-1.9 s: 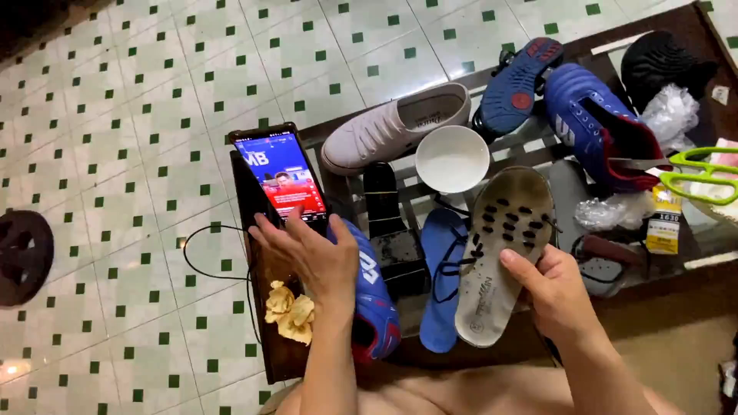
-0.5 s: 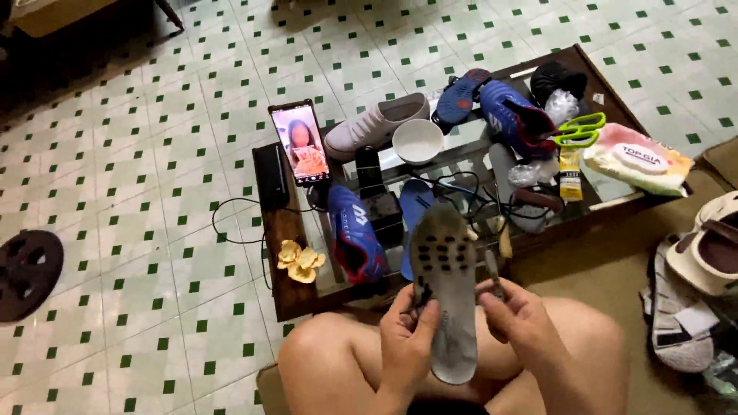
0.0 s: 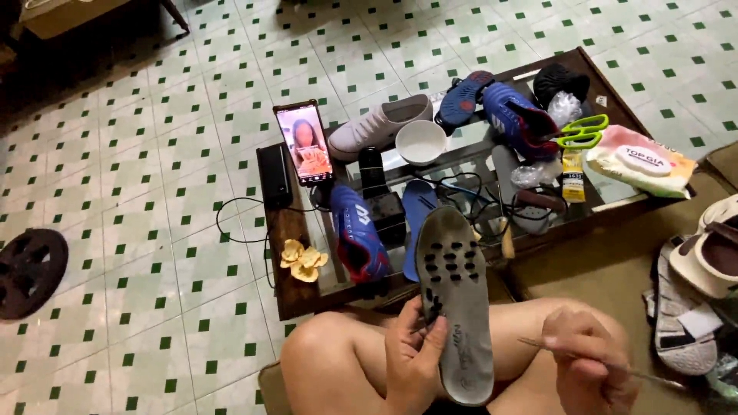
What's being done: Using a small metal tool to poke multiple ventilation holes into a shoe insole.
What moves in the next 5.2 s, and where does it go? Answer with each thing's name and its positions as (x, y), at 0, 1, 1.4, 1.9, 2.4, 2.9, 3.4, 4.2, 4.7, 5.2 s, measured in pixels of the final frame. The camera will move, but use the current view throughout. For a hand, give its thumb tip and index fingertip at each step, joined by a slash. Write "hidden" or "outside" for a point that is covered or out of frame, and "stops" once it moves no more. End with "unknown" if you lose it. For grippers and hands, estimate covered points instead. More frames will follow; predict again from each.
long metal tweezers: (600, 363) (542, 348) (539, 349) (531, 349) (527, 349) (522, 343) (519, 347) (517, 350) (515, 341) (523, 334)
left hand: (443, 317)/(447, 294) (445, 320)/(455, 297) (441, 324)/(451, 294) (439, 330)/(451, 295) (441, 332)/(454, 295) (441, 329)/(454, 296) (443, 328)/(454, 293) (439, 323)/(454, 295) (444, 323)/(445, 296) (443, 321)/(454, 312)
right hand: (588, 369)/(550, 342) (523, 351)/(511, 330) (512, 349)/(499, 330) (498, 350)/(487, 330) (493, 339)/(488, 330) (488, 336)/(479, 327) (483, 337)/(478, 331) (485, 342)/(476, 327) (483, 336)/(476, 324) (505, 334)/(491, 327)

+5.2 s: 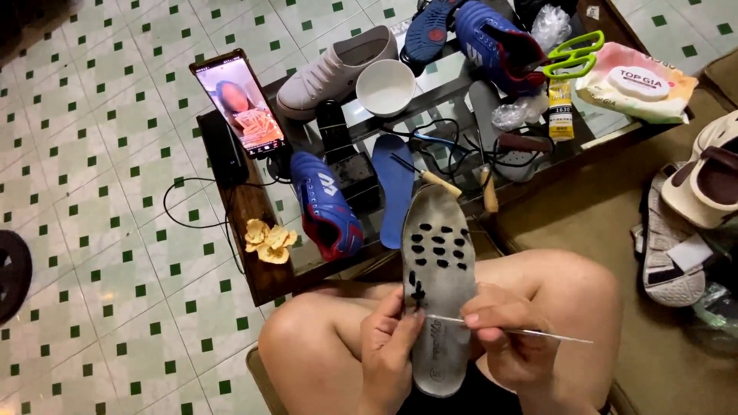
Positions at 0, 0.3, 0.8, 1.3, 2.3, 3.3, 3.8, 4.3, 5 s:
gray insole with black lacing: (439, 290) (443, 294) (392, 299) (409, 318) (478, 195) (411, 189) (392, 195) (391, 189) (383, 182)
long metal tweezers: (509, 330) (531, 320) (527, 310) (469, 265) (489, 159) (492, 154) (461, 178) (463, 180) (455, 183)
left hand: (420, 309)/(432, 295) (424, 309)/(432, 282) (397, 310)/(435, 297) (428, 303)/(470, 326) (471, 228)/(450, 190) (422, 198)/(441, 207) (404, 194)/(418, 189) (408, 191)/(423, 183) (408, 189)/(418, 178)
right hand: (487, 332)/(471, 323) (511, 325)/(493, 315) (552, 321)/(525, 313) (470, 260)/(456, 270) (507, 134)/(495, 145) (480, 158)/(464, 162) (444, 177)/(437, 171) (448, 176)/(439, 172) (434, 179)/(428, 174)

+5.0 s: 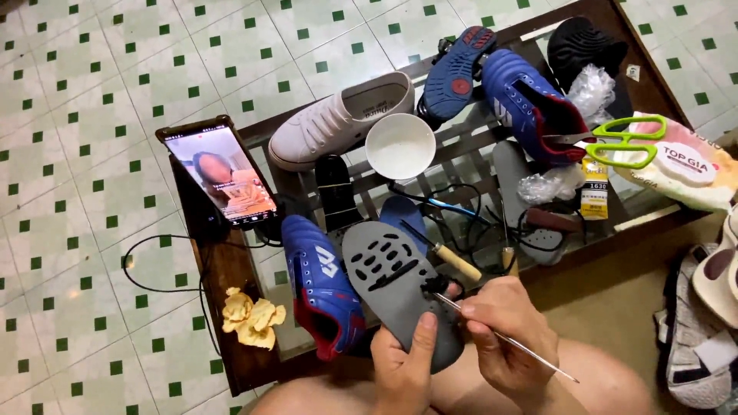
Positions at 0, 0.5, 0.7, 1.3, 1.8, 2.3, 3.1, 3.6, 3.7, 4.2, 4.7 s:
long metal tweezers: (505, 338) (510, 328) (513, 325) (500, 333) (511, 335) (514, 323) (506, 332) (500, 339) (498, 337) (501, 328) (511, 326)
left hand: (434, 314)/(443, 290) (428, 311)/(434, 289) (426, 312)/(433, 297) (428, 312)/(435, 285) (432, 314)/(439, 289) (428, 312)/(433, 291) (419, 306)/(425, 288) (419, 309)/(422, 291) (420, 310)/(425, 296) (427, 317)/(423, 289) (413, 299)/(418, 276)
right hand: (476, 326)/(465, 311) (487, 323)/(474, 305) (491, 316)/(476, 303) (474, 321)/(463, 306) (486, 323)/(475, 307) (494, 313)/(483, 301) (482, 320)/(471, 305) (475, 328)/(468, 313) (472, 326)/(462, 312) (474, 318)/(462, 309) (488, 318)/(473, 305)

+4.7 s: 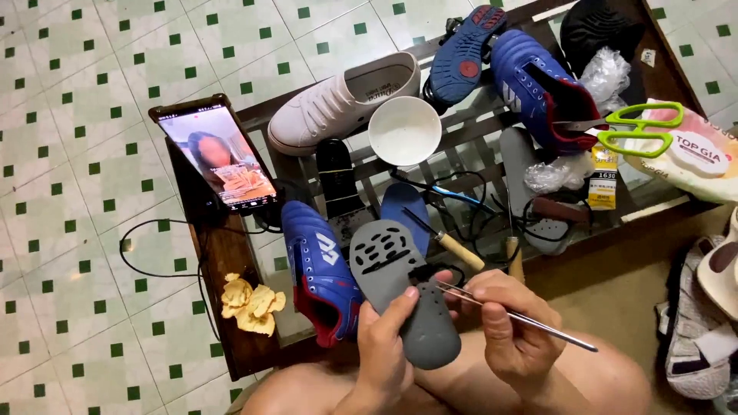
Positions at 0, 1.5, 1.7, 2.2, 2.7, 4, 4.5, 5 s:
gray insole with black lacing: (400, 293) (401, 284) (386, 274) (414, 262) (432, 244) (419, 267) (423, 254) (426, 251)
long metal tweezers: (517, 317) (503, 325) (522, 311) (476, 298) (487, 267) (476, 279) (479, 269) (480, 266)
left hand: (415, 288)/(421, 264) (425, 294)/(425, 276) (408, 283)/(405, 281) (410, 306)/(419, 291) (267, 211)/(244, 197) (419, 298)/(416, 274) (273, 207)/(239, 192) (271, 208)/(221, 190)
right hand: (493, 308)/(477, 295) (473, 311)/(460, 298) (502, 305)/(487, 295) (477, 291)/(441, 303) (492, 258)/(458, 266) (473, 266)/(443, 285) (478, 256)/(450, 270) (478, 250)/(449, 264)

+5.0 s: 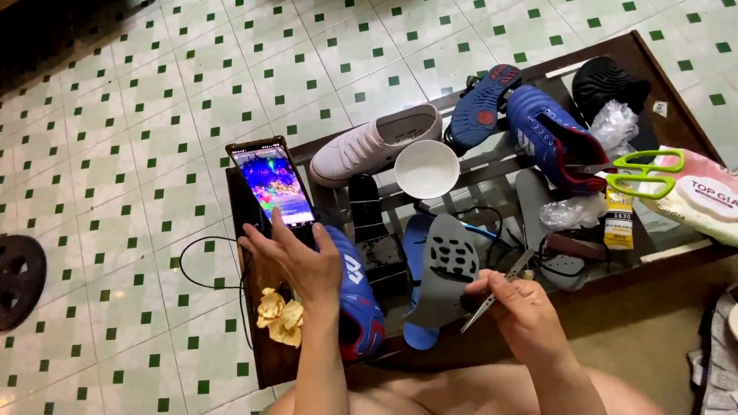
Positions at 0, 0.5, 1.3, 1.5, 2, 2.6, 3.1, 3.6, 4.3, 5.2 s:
gray insole with black lacing: (447, 274) (448, 271) (433, 302) (427, 295) (429, 307) (424, 299) (424, 296) (419, 297) (425, 304) (428, 307)
long metal tweezers: (498, 290) (500, 287) (491, 304) (521, 294) (530, 327) (523, 328) (515, 328) (504, 336) (523, 329) (529, 338)
left hand: (313, 227)/(275, 209) (316, 219)/(260, 204) (437, 304)/(443, 299) (426, 289)/(435, 284) (428, 298)/(424, 268) (443, 301)/(410, 268) (431, 293)/(426, 278) (435, 299)/(432, 278) (436, 304)/(429, 287) (442, 308)/(443, 296)
right hand: (495, 275)/(469, 287) (497, 272)/(471, 286) (481, 295)/(457, 310) (531, 284)/(492, 292) (520, 328)/(504, 316) (512, 328)/(496, 316) (504, 328)/(491, 314) (469, 329)/(465, 312) (489, 318)/(481, 309) (493, 322)/(488, 313)

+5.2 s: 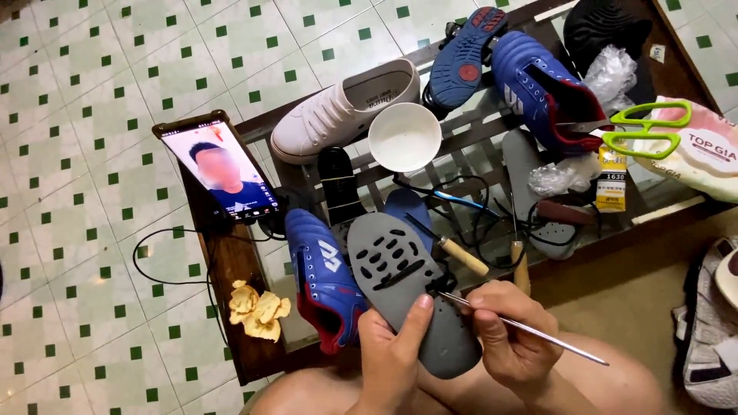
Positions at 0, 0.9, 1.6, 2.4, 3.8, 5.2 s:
long metal tweezers: (522, 327) (524, 326) (518, 334) (526, 330) (529, 333) (547, 345)
left hand: (426, 296)/(426, 282) (425, 292)/(432, 288) (426, 295)/(434, 290) (426, 294)/(431, 285) (429, 296)/(434, 291) (425, 306)/(435, 300)
right hand: (483, 312)/(476, 301) (484, 310)/(477, 299) (478, 314)/(470, 303) (487, 310)/(479, 299) (492, 310)/(484, 303) (503, 346)/(488, 325)

